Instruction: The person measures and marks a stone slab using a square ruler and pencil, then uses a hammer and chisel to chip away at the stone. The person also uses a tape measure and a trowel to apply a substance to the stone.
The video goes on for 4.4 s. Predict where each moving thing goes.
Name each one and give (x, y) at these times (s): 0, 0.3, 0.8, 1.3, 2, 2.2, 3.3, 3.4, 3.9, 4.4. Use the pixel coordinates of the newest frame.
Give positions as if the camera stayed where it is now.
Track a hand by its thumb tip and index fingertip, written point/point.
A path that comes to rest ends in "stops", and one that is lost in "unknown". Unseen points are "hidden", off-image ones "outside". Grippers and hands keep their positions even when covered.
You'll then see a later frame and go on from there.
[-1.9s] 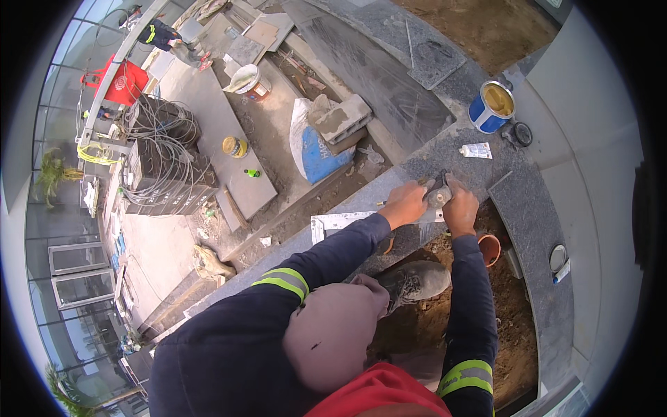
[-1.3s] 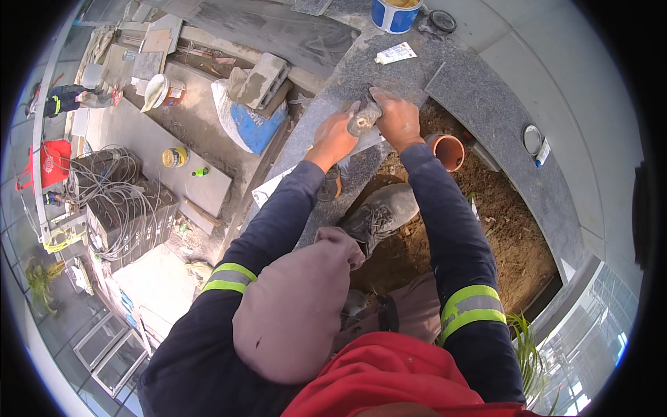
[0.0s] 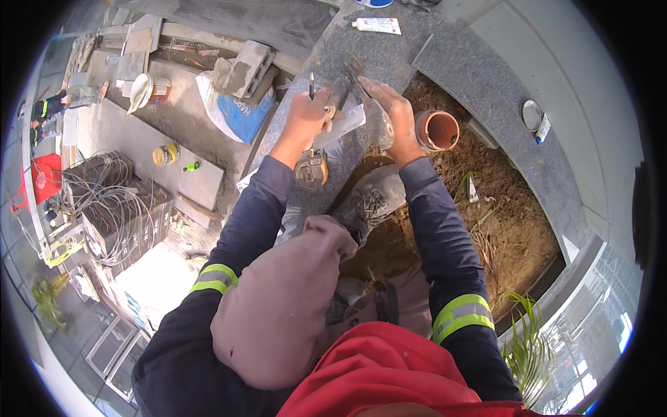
wide putty knife with wooden handle: (372, 108) (342, 102) (346, 92) (352, 72) (370, 92) (363, 105) (352, 90) (349, 78) (348, 74) (363, 77)
narrow putty knife with wooden handle: (340, 89) (332, 86) (336, 92) (341, 98) (356, 105) (356, 104) (351, 100) (351, 100) (352, 91) (359, 96)
black pencil: (312, 89) (317, 93) hidden hidden (302, 135) (299, 138) (298, 133) (297, 134) (302, 132) (329, 124)
left hand: (330, 93)/(334, 102) (332, 96)/(317, 99) (334, 108)/(328, 105) (347, 118)/(333, 95) (352, 122)/(348, 91) (349, 121)/(347, 92) (351, 117)/(345, 104) (350, 116)/(343, 107) (350, 116)/(347, 87) (355, 120)/(349, 91)
right hand: (370, 101)/(362, 79) (357, 96)/(345, 79) (368, 82)/(356, 65) (366, 72)/(360, 53) (378, 97)/(371, 83) (375, 100)/(368, 86) (370, 85)/(364, 75) (365, 82)/(358, 71) (362, 70)/(360, 64) (367, 81)/(365, 74)

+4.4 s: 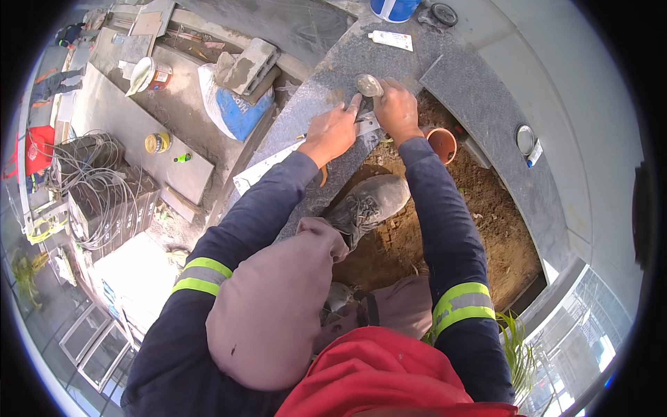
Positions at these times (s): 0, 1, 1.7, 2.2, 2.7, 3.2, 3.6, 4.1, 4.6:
wide putty knife with wooden handle: (370, 87) (356, 101) (358, 78) (360, 62) (391, 82) (377, 137) (374, 144) (355, 138) (352, 111)
narrow putty knife with wooden handle: (364, 104) hidden (359, 100) (358, 99) (324, 90) (341, 97) (343, 125) (372, 120) (397, 117)
black pencil: (331, 128) (298, 132) (330, 126) (329, 127) (303, 107) (322, 107) (324, 138) (330, 142) (340, 106)
left hand: (357, 127)/(354, 98) (349, 124)/(353, 94) (353, 125)/(354, 94) (347, 125)/(350, 96) (326, 114)/(305, 93) (343, 133)/(333, 115) (348, 152)/(333, 120) (359, 166)/(356, 139) (355, 114)/(350, 122)
right hand: (373, 90)/(372, 84) (374, 92)/(363, 75) (373, 82)/(372, 78) (364, 74)/(365, 69) (379, 73)/(399, 96) (368, 119)/(366, 88) (386, 132)/(389, 101) (390, 126)/(409, 118) (394, 125)/(406, 122)

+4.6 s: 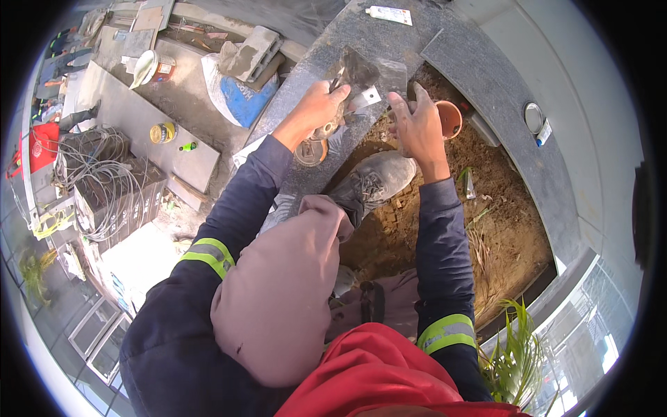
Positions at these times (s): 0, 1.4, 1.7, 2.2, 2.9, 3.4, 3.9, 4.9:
wide putty knife with wooden handle: (349, 85) (343, 68) (336, 62) (339, 71) (343, 75) (346, 76) (338, 75) (347, 70)
narrow putty knife with wooden handle: (396, 89) (355, 47) (344, 43) (400, 56) (364, 59) (364, 75) (350, 63) (374, 67)
black pencil: (337, 80) (328, 83) (321, 86) (315, 82) (316, 89) (317, 93) (314, 95) (318, 91)
left hand: (352, 88)/(349, 97) (342, 84)/(339, 59) (336, 87)/(334, 61) (339, 85)/(307, 62) (327, 92)/(354, 73) (331, 92)/(350, 76) (327, 96)/(344, 80) (329, 92)/(353, 68)
right hand: (393, 96)/(405, 95) (368, 58)/(370, 54) (356, 51)/(356, 50) (395, 61)/(402, 56) (370, 74)/(374, 71) (369, 81)/(370, 79) (359, 81)/(358, 75) (381, 84)/(381, 81)

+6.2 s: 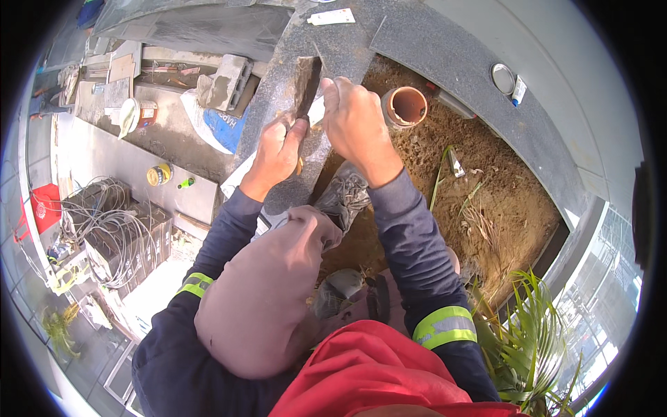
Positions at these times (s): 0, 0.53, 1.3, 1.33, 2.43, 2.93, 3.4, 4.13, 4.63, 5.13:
wide putty knife with wooden handle: (303, 102) (318, 110) (334, 146) (331, 145) (369, 150) (306, 78) (297, 71) (305, 66) stops
narrow putty knife with wooden handle: (323, 89) (323, 116) (388, 174) (384, 171) (300, 85) (296, 90) stops
black pencil: hidden hidden hidden hidden (283, 128) (265, 140) (244, 160) (240, 159) (245, 184) (241, 151)
left hand: (301, 118)/(305, 125) (312, 135)/(311, 145) (334, 160)/(337, 160) (331, 155)/(335, 154) (301, 127)/(304, 126) (281, 128)/(284, 137) (254, 155)/(247, 149) (245, 158)/(249, 153) (255, 181)/(247, 185) (252, 145)/(245, 147)
right hand: (327, 88)/(332, 91) (352, 124)/(349, 130) (379, 189)/(390, 185) (376, 184)/(388, 176) (360, 177)/(374, 168) (298, 99)/(318, 93) (294, 90)/(312, 72) (351, 154)/(352, 153) (349, 178)/(351, 171) (380, 176)/(383, 172)

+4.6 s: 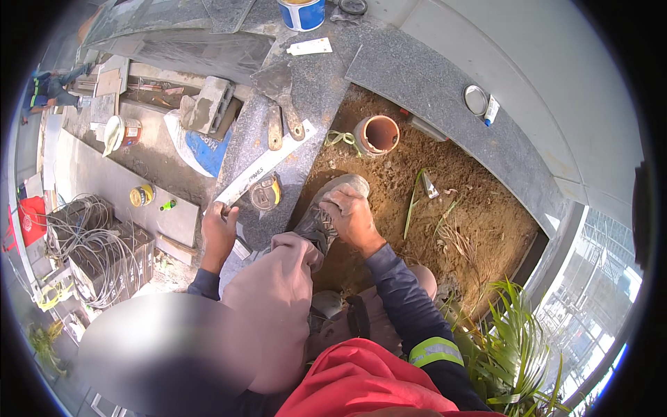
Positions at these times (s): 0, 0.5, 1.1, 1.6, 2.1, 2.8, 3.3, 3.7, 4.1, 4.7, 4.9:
black pencil: (225, 211) (221, 178) (228, 124) (224, 125) (228, 114) (373, 149) (436, 198) (423, 192) (423, 206) (442, 198) (394, 187)
left hand: (235, 208)/(227, 211) (231, 173)/(225, 174) (234, 121)/(226, 119) (234, 122)/(223, 122) (234, 111)/(225, 110) (379, 134)/(385, 137) (347, 156)/(349, 145) (238, 103)/(228, 93) (251, 101)/(240, 96) (230, 216)/(200, 211) (237, 232)/(214, 233)
right hand: (324, 204)/(326, 198) (354, 201)/(356, 197) (358, 210)/(361, 207) (357, 202)/(361, 198) (372, 201)/(376, 190) (425, 210)/(428, 198) (422, 209)/(418, 205) (415, 213)/(422, 190) (424, 212)/(426, 188) (434, 200)/(434, 190) (393, 196)/(397, 179)

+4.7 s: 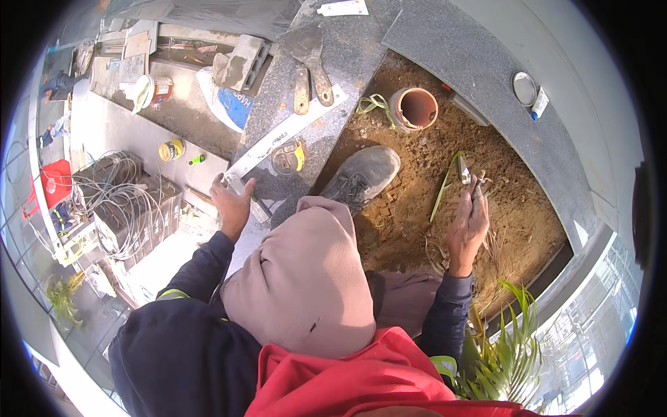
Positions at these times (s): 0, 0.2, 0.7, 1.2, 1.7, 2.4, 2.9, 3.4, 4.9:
black pencil: (475, 191) (426, 169) (422, 173) (475, 187) (485, 141) (540, 50) (496, 98) (442, 114) (448, 34)
metal L-shaped square ruler: (273, 140) (277, 136) (246, 170) (366, 124) (474, 103) (436, 94) (429, 119) (392, 114) (402, 81)
left hand: (253, 178)/(223, 172) (260, 194)/(238, 193) (223, 220)/(209, 217) (287, 90)/(283, 52) (456, 85)/(461, 87) (427, 98)/(429, 114) (413, 161)/(397, 159) (367, 168)/(349, 139) (434, 80)/(430, 52)
right hand: (466, 192)/(468, 180) (424, 179)/(430, 162) (419, 184)/(426, 170) (478, 199)/(447, 163) (444, 146)/(475, 115) (521, 59)/(531, 47) (487, 120)/(495, 98) (447, 127)/(454, 104) (445, 44)/(449, 33)

